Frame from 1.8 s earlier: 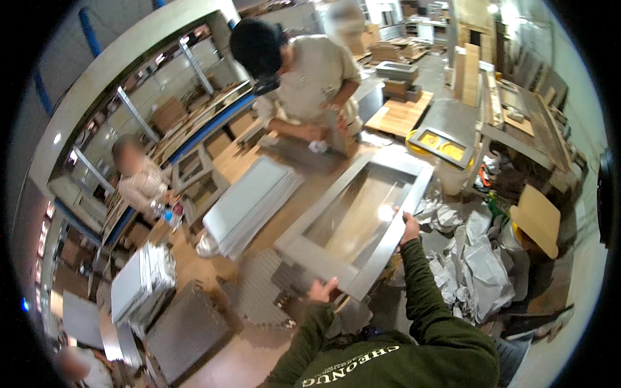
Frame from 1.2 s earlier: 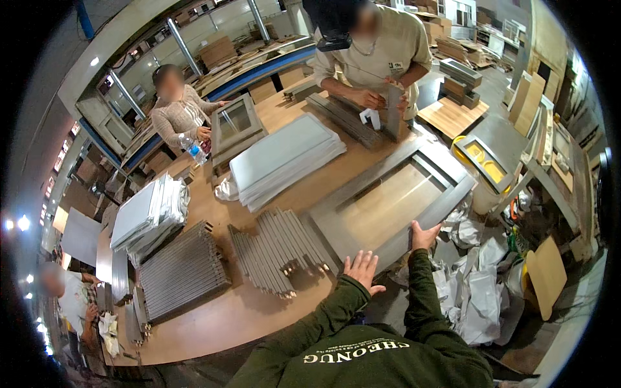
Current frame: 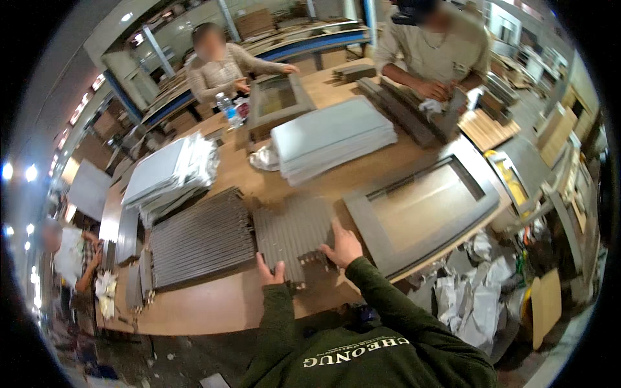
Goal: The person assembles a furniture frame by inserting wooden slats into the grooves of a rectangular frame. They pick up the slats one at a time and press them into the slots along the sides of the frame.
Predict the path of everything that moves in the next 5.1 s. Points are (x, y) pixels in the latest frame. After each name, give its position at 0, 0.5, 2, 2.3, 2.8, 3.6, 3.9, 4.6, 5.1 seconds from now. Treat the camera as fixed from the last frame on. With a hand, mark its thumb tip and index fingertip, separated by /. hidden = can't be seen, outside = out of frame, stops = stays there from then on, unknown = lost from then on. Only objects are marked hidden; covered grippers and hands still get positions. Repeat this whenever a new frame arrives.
gray framed glass cabinet door: (426, 207) (422, 211) (412, 200) (408, 201) (420, 209) (412, 208) stops
left hand: (281, 264)/(259, 254) (280, 274)/(258, 261) (378, 270)/(378, 247) (375, 272)/(376, 251) (370, 277)/(372, 258) (379, 299)/(380, 280) (317, 323)/(315, 311) (247, 354)/(247, 350) (216, 317)/(216, 315)
right hand: (325, 248)/(338, 222) (437, 232)/(466, 238) (454, 220)/(475, 218) (473, 194)/(486, 189) (483, 210)/(493, 210) (470, 253)/(471, 252) (364, 290)/(368, 285) (267, 341)/(258, 332) (272, 279)/(277, 275)

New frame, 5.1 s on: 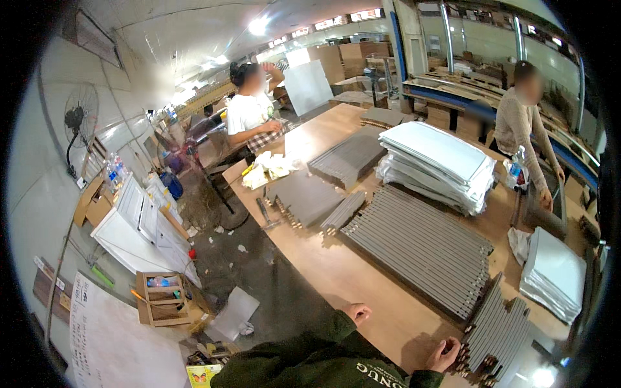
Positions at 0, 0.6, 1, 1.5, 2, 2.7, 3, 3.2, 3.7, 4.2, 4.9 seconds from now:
long gray grooved slat: hidden (399, 285) (401, 278) (397, 280) (400, 283) (400, 283) (410, 303) (410, 301) (406, 296) (399, 292) (417, 301)
short gray doweled slat: hidden (479, 279) (479, 279) (479, 279) (493, 294) (450, 290) (440, 278) (451, 285) (472, 308) (466, 311) (464, 306)
left hand: (368, 316)/(369, 313) (341, 256)/(342, 252) (341, 238)/(337, 224) (336, 239)/(336, 226) (358, 266)/(360, 251) (428, 281)/(442, 288) (419, 280)/(443, 271) (431, 297)/(445, 287) (442, 313)/(449, 306) (437, 317)/(445, 302) (434, 292)/(443, 272)
right hand: (446, 340)/(450, 340) (445, 336)/(467, 330) (440, 326)/(466, 325) (446, 337)/(459, 335) (483, 311)/(490, 304) (420, 328)/(438, 324) (437, 337)/(457, 332) (438, 334)/(454, 330) (439, 333)/(448, 331) (441, 332)/(447, 328) (446, 334)/(457, 324)

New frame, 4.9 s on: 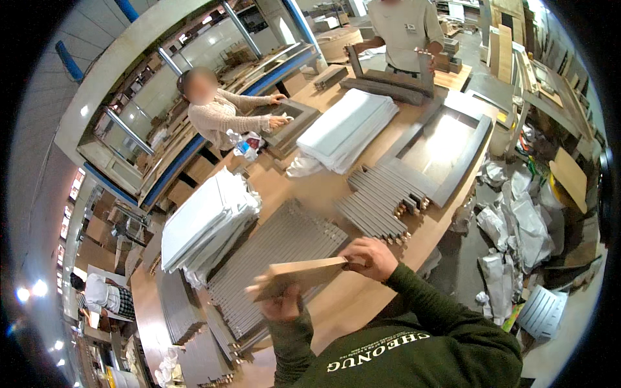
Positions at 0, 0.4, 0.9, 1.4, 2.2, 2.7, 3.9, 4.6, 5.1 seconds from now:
long gray grooved slat: (306, 303) (298, 321) (310, 313) (316, 303) (295, 312) (293, 307) (303, 310) (297, 310) (293, 310)
short gray doweled slat: (301, 276) (334, 265) (347, 258) (365, 256) (379, 237) (367, 239) (374, 242) (368, 239) (367, 240)
left hand: (300, 285)/(282, 272) (332, 268)/(320, 255) (353, 269)/(345, 262) (360, 264)/(353, 258) (233, 334)/(227, 330) (223, 218)/(222, 214) (227, 203)/(213, 198) (221, 222)/(211, 219) (214, 234)/(212, 233)
right hand: (355, 265)/(346, 255) (380, 265)/(375, 258) (384, 268)/(380, 260) (383, 262)/(384, 252) (357, 256)/(383, 227) (362, 248)/(370, 242) (372, 245)/(369, 240) (353, 257)/(373, 240) (353, 258)/(368, 238)

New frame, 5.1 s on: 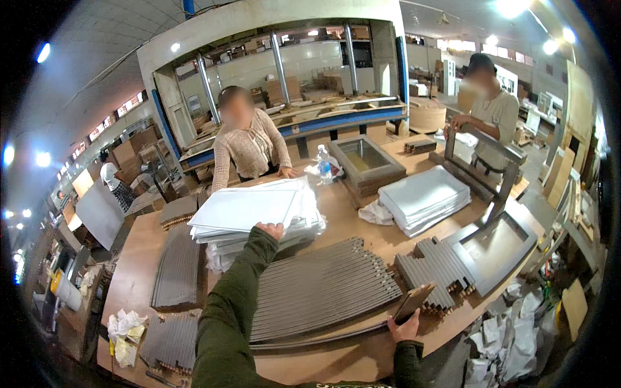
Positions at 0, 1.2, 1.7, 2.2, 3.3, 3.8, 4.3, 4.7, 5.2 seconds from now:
clear glass pane: (244, 209) (232, 210) (233, 211) (226, 220) (237, 221) (230, 220) (235, 216) (234, 204) (159, 195)
white paper sheet: (246, 210) (236, 211) (237, 212) (230, 221) (240, 222) (234, 221) (240, 217) (250, 206) (278, 162)
left hand: (275, 233)/(273, 231) (266, 226)/(266, 226) (270, 227)/(261, 228) (231, 238)/(237, 241) (229, 252)/(233, 254) (231, 241)/(237, 240) (250, 238)/(254, 245) (226, 205)/(236, 207) (165, 206)/(166, 190)
right hand: (394, 315)/(413, 303) (397, 315)/(418, 306) (396, 311)/(419, 303) (392, 308)/(418, 297) (398, 310)/(425, 300) (395, 310)/(421, 300) (390, 314)/(419, 302) (392, 315)/(420, 302) (390, 313)/(410, 303)

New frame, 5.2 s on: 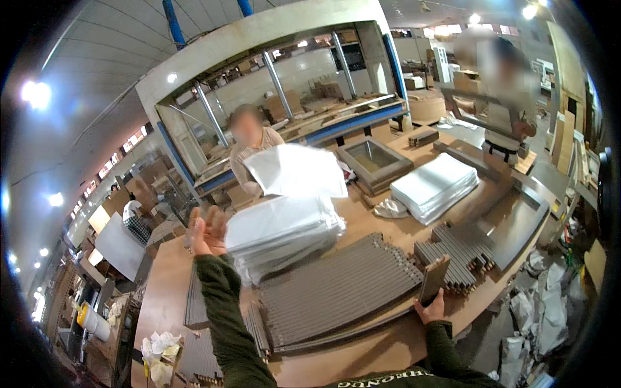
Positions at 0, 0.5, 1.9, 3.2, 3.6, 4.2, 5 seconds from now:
long gray grooved slat: (344, 335) (364, 331) (363, 334) (353, 334) (345, 336) (374, 327) (374, 321)
short gray doweled slat: (433, 280) (440, 277) (436, 279) (426, 277) (431, 278) (457, 266) (443, 255)
clear glass pane: (192, 213) (259, 279) (364, 301) (349, 315) (342, 318) (359, 315) (351, 308)
white paper sheet: (295, 172) (348, 166) (348, 166) hidden hidden hidden hidden
left hand: (198, 222)/(197, 209) (280, 292)/(276, 291) (318, 319)/(321, 306) (280, 337)/(273, 334) (273, 341)/(264, 328) (300, 338)/(283, 315) (292, 321)/(300, 316)
right hand: (418, 299)/(435, 287) (423, 286)/(452, 260) (425, 284)/(440, 260) (424, 263)/(440, 249) (428, 260)/(438, 249) (461, 236)/(464, 225) (452, 239)/(459, 228)

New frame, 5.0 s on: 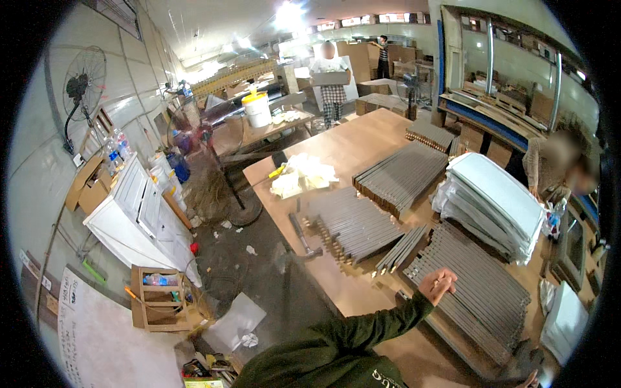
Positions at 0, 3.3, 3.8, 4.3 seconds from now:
clear glass pane: (475, 320) (460, 321) (474, 322) (470, 326)
left hand: (448, 277)/(452, 281) (392, 320)/(393, 302) (451, 291)/(455, 281) (449, 285)/(446, 291)

